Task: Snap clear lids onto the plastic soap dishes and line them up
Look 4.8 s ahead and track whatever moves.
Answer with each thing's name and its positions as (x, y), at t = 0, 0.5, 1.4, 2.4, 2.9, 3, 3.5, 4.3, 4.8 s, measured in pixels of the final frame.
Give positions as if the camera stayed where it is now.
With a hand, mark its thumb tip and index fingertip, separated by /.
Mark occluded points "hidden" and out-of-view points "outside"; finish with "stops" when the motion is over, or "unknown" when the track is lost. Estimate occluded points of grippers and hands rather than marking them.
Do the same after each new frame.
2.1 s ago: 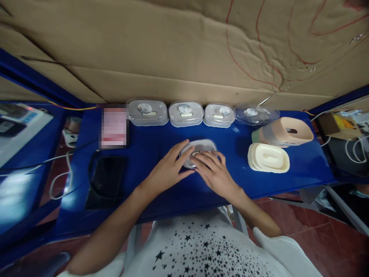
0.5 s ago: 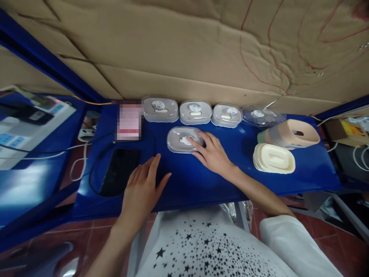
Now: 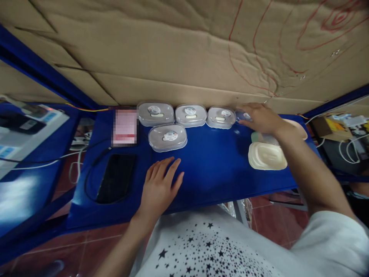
peach soap dish: (296, 129) (296, 129) (296, 129) (296, 129) (296, 129) (296, 129) (302, 126) (213, 163) (207, 157)
clear lid with sticker: (248, 116) (250, 116) (210, 160) (202, 149) (202, 147) (202, 146) (203, 145) (206, 143) (207, 146)
cream soap dish base: (270, 155) (270, 155) (270, 155) (227, 166) (213, 165) (213, 165) (213, 165) hidden hidden
left hand: (181, 172)/(181, 160) (186, 173)/(187, 165) (205, 171)/(207, 153) (200, 163)/(198, 150) (200, 162)/(198, 149) (200, 161)/(198, 149) (199, 159)/(199, 147) stops
right hand: (239, 121)/(237, 107) (246, 126)/(244, 106) (210, 173)/(201, 155) (227, 184)/(221, 179) (261, 158)/(259, 145) (282, 147)/(287, 133) (291, 147)/(295, 133) (214, 181)/(203, 171) (210, 176)/(197, 171)

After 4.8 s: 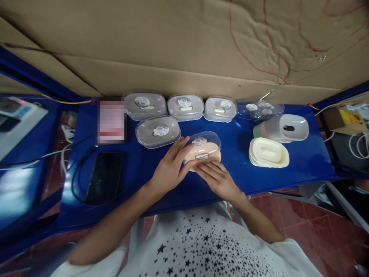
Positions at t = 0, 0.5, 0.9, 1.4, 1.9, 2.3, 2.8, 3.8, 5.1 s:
peach soap dish: (202, 155) (202, 155) (201, 156) (200, 152) (203, 134) (198, 129) stops
clear lid with sticker: (201, 145) (202, 152) (202, 154) (201, 152) (205, 133) (199, 128) stops
cream soap dish base: (271, 152) (271, 152) (271, 152) (271, 152) (271, 152) (271, 152) (270, 150) (203, 162) (195, 162)
gray soap dish: (291, 127) (291, 127) (291, 127) (291, 127) (291, 127) (291, 127) (291, 127) (291, 127) (215, 153)
left hand: (192, 160)/(196, 145) (197, 166)/(199, 154) (198, 170)/(200, 156) (196, 168)/(197, 156) (194, 164)/(201, 149) (194, 166)/(201, 155) (194, 167)/(199, 159) (200, 179)/(205, 161) (193, 175)/(197, 143)
right hand: (206, 175)/(192, 171) (216, 166)/(219, 148) (215, 166)/(212, 151) (214, 164)/(212, 151) (216, 152)/(214, 133) (224, 141)/(219, 120) (259, 149)/(258, 137) (217, 173)/(207, 167) (221, 174)/(208, 170)

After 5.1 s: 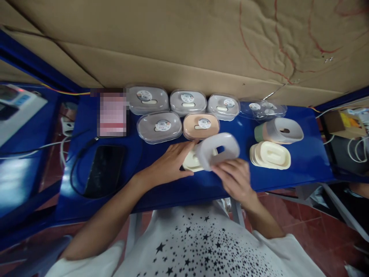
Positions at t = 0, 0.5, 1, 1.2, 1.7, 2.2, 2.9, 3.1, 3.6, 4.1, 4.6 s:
gray soap dish: (218, 151) (203, 156) (200, 156) (202, 155) (202, 157) (202, 159) (201, 157) (201, 156) (202, 159) (201, 160) (232, 144)
clear lid with sticker: (255, 109) (255, 109) (255, 109) (255, 109) (255, 109) (255, 109) (254, 107) (260, 109) (203, 158) (202, 159) (233, 142)
left hand: (194, 172)/(200, 140) (193, 172)/(202, 149) (195, 172)/(199, 142) (198, 171)/(198, 141) (196, 174)/(201, 144) (197, 174)/(201, 145) (196, 171)/(201, 144) (194, 172)/(201, 142) (197, 175)/(199, 139) (196, 172)/(202, 143) (195, 162)/(203, 146)
right hand: (223, 172)/(210, 167) (200, 175)/(187, 169) (231, 157)/(217, 146) (256, 128)/(251, 114) (213, 170)/(203, 147) (213, 167)/(203, 145) (247, 119)/(250, 96) (255, 126)/(258, 95) (204, 173)/(196, 151) (201, 175)/(196, 152) (234, 155)/(232, 138)

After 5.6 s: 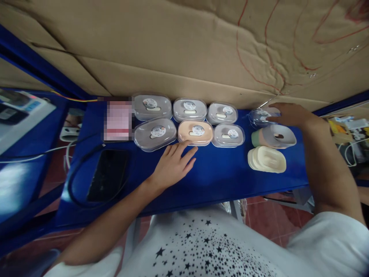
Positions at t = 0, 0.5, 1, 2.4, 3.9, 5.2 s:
cream soap dish base: (272, 159) (272, 159) (272, 159) (211, 169) hidden hidden
gray soap dish: (281, 135) (281, 135) (281, 135) (281, 135) (205, 161) (206, 162)
clear lid with sticker: (262, 116) (262, 115) hidden (248, 115) (248, 115) (207, 160)
left hand: (192, 157)/(196, 148) (192, 157)/(196, 151) (193, 158)/(197, 152) (206, 188)/(212, 171) (197, 175)/(203, 156) (195, 173)/(201, 146)
right hand: (265, 118)/(266, 107) (255, 121)/(262, 108) unknown

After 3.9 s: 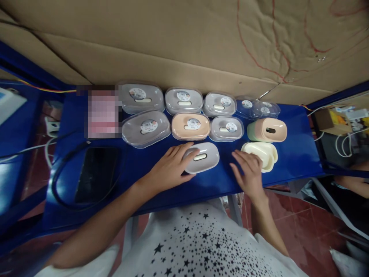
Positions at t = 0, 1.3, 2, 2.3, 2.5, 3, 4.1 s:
gray soap dish: (201, 157) (202, 159) (196, 158) (196, 157) (196, 158) (192, 162) (152, 159)
clear lid with sticker: (247, 106) (203, 157) (196, 157) (196, 156) (196, 156) (192, 160) (150, 159)
cream soap dish base: (258, 156) (258, 156) (258, 156) (258, 156) (258, 156) (258, 156) (211, 164)
left hand: (193, 171)/(199, 152) (191, 169)/(196, 141) (115, 136)/(99, 117) (102, 131)/(89, 120) (109, 139)/(87, 118) (186, 175)/(190, 161) (205, 186)/(212, 171)
right hand: (231, 166)/(229, 154) (213, 176)/(208, 152) (201, 173)/(199, 150) (201, 173)/(199, 149) (201, 173)/(199, 149) (207, 179)/(205, 155) (227, 178)/(220, 167)

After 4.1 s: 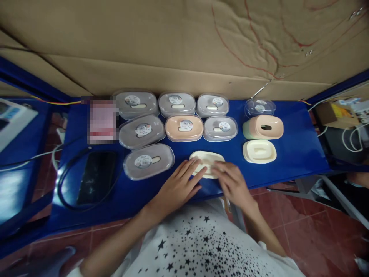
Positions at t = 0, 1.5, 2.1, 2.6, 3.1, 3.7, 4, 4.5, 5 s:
peach soap dish: (268, 126) (197, 165) (199, 162) (200, 161) (200, 162) (201, 163) (201, 163) (189, 154) (190, 153)
clear lid with sticker: (260, 108) (260, 108) (260, 106) (265, 108) (200, 160) (201, 162) (201, 161) (189, 152) (190, 151)
left hand: (200, 185)/(206, 171) (194, 178)/(194, 166) (194, 176)/(195, 166) (193, 175)/(195, 162) (195, 176)/(186, 153) (193, 176)/(189, 155) (193, 178)/(190, 159) (156, 176)/(150, 162) (199, 178)/(205, 169)
right hand: (221, 177)/(212, 166) (195, 180)/(190, 153) (262, 112)/(263, 100) (262, 118)/(272, 102) (205, 175)/(202, 161) (207, 177)/(206, 165) (207, 175)/(205, 164) (218, 158)/(219, 139) (271, 111)/(268, 104)

